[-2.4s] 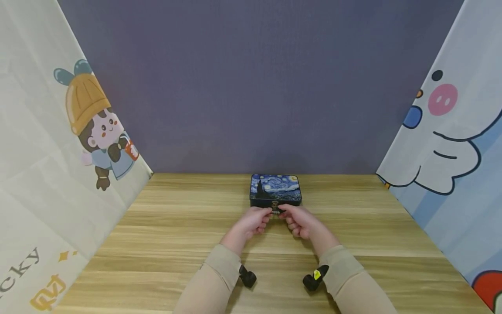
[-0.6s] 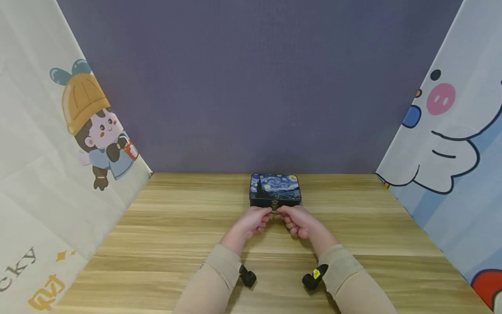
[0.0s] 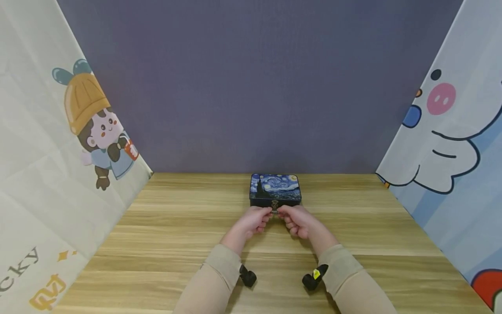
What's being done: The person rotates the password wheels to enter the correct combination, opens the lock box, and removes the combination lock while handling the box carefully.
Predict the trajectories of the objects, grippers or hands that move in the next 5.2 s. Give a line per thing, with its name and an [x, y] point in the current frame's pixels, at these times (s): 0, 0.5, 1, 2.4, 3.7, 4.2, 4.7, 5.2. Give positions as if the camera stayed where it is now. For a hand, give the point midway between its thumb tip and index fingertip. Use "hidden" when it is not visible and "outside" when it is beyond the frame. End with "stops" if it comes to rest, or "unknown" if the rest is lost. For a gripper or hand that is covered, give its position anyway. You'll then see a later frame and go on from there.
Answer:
small metal combination padlock: [275, 214] [276, 214] [276, 214] [280, 203] stops
left hand: [274, 214] [274, 215] [274, 215] [279, 205] stops
right hand: [281, 216] [284, 213] [286, 213] [286, 206] [290, 204] [288, 204] stops

